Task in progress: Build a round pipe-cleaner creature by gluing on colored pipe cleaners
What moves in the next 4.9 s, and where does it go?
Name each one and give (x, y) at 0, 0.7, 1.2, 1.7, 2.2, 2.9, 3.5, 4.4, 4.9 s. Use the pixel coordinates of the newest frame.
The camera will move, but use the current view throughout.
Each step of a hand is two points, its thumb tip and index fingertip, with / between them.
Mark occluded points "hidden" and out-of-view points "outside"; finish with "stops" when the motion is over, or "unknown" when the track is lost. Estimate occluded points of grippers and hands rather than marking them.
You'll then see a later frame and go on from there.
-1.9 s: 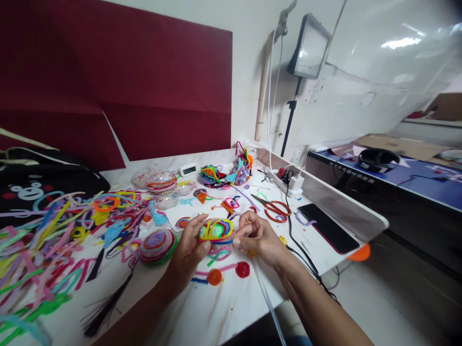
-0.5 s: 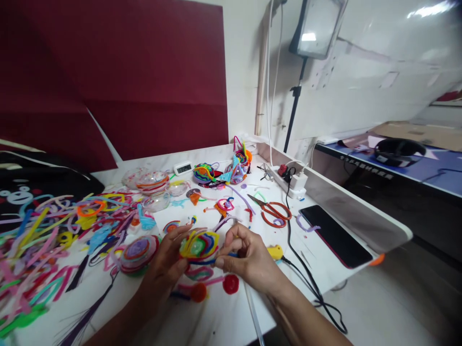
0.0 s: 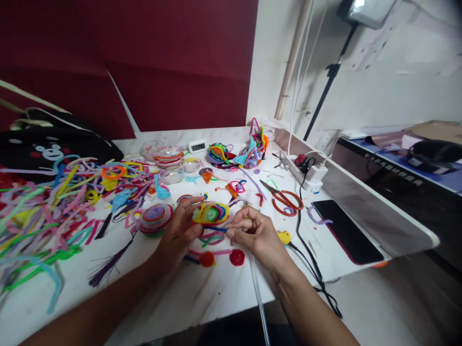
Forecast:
right hand: (225, 236)/(237, 226) (225, 231)/(234, 224) (223, 231)/(232, 225) (224, 231)/(231, 225) (225, 229)/(233, 223) (225, 230)/(233, 222) (225, 231)/(233, 222) (227, 225)/(236, 220) (226, 229)/(236, 221)

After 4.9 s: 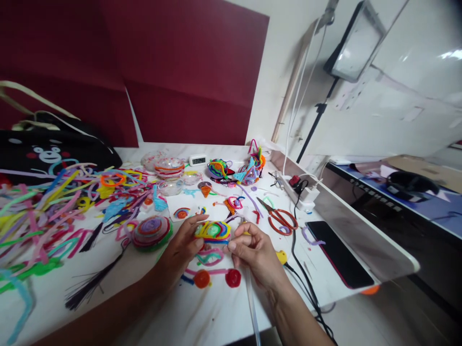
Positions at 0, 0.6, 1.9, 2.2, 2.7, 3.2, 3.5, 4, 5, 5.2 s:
short blue pipe cleaner: (219, 242) (219, 241) (215, 241) (215, 242) (214, 242) (215, 243) (216, 244) (218, 245) (221, 250) (222, 251)
right hand: (229, 246)/(237, 238) (228, 245)/(236, 240) (237, 249)/(220, 249) (238, 249)/(219, 252) (231, 246)/(222, 250) (222, 252)/(236, 236) (222, 254)/(237, 235) (227, 252)/(239, 236) stops

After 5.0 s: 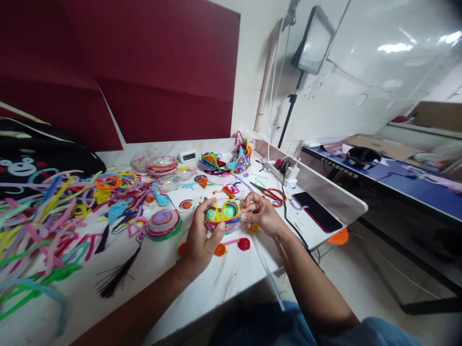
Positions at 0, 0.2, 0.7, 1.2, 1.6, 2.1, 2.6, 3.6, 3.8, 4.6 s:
round multicolored pipe-cleaner creature: (222, 214) (223, 214) (222, 210) (219, 209) (220, 209) (219, 210) (215, 208) (210, 207) stops
short blue pipe cleaner: (233, 220) (234, 221) (233, 217) (230, 214) (230, 215) (232, 214) (261, 193) hidden hidden (253, 202)
yellow hot glue gun: (253, 228) (253, 228) (253, 228) (253, 228) (253, 228) (253, 228) (253, 228) (265, 205) (260, 205) (243, 213)
left hand: (223, 225)/(214, 200) (223, 225)/(214, 201) (222, 218)/(209, 198) (217, 214)/(207, 196) (220, 215)/(206, 195) (221, 214)/(212, 197) (215, 211)/(209, 198) stops
right hand: (240, 220)/(247, 207) (240, 220)/(247, 207) (241, 217)/(245, 205) (240, 215)/(243, 206) (241, 216)/(243, 207) (242, 213)/(242, 210) (266, 193)/(262, 192) (269, 217)/(268, 206) (267, 221)/(265, 205) (251, 231)/(253, 202)

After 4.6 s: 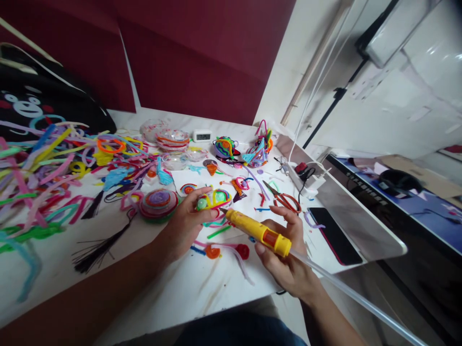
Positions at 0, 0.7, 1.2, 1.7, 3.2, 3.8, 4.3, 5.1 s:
right hand: (257, 246)/(270, 212) (257, 246)/(268, 213) (257, 248)/(268, 216) (258, 248)/(268, 217) (257, 251)/(269, 220) (261, 251)/(272, 221) (260, 252)/(272, 220) (268, 247)/(278, 218)

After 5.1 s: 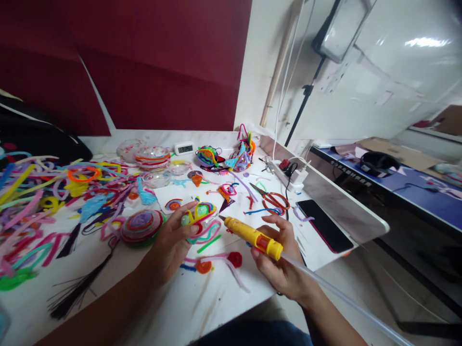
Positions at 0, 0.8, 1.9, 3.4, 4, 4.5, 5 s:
short blue pipe cleaner: (255, 210) (255, 210) (256, 199) (217, 230) (217, 231) stops
yellow hot glue gun: (254, 237) (249, 226) (276, 238) stops
left hand: (201, 225)/(198, 204) (195, 220)/(192, 201) (200, 223)/(196, 202) (208, 231)/(199, 205) stops
right hand: (255, 252)/(261, 222) (251, 233)/(243, 215) (265, 205)/(261, 207) (229, 231)/(226, 234) (229, 234)/(226, 238) (221, 233)/(224, 237) (220, 231)/(225, 237)

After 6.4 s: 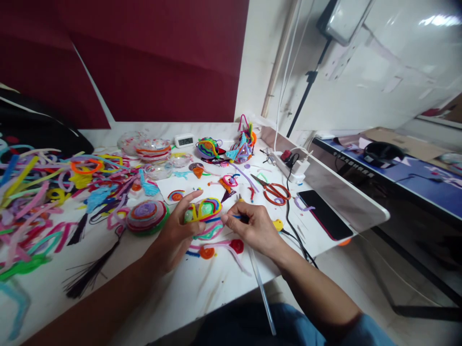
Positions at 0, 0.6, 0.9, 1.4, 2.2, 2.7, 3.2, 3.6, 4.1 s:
round multicolored pipe-cleaner creature: (203, 213) (205, 218) (206, 219) (207, 221) (208, 222) (210, 222) (213, 213) (219, 190) (231, 177)
short blue pipe cleaner: (215, 219) (215, 222) (214, 222) (214, 224) (214, 225) (216, 222) (219, 212) (227, 190) (240, 185)
left hand: (208, 222)/(202, 192) (206, 225)/(204, 193) (205, 225)/(205, 193) (202, 225)/(206, 193) (202, 226)/(206, 194) (203, 225)/(207, 195) (197, 212)/(207, 193) (211, 212)/(215, 194) (254, 197)/(237, 175)
right hand: (223, 217)/(228, 225) (221, 220)/(229, 222) (220, 222)/(226, 224) (222, 220)/(225, 226) (224, 221)/(229, 229) (227, 220)/(231, 225) (231, 214)/(236, 218) (240, 195)/(242, 201) (257, 189)/(249, 193)

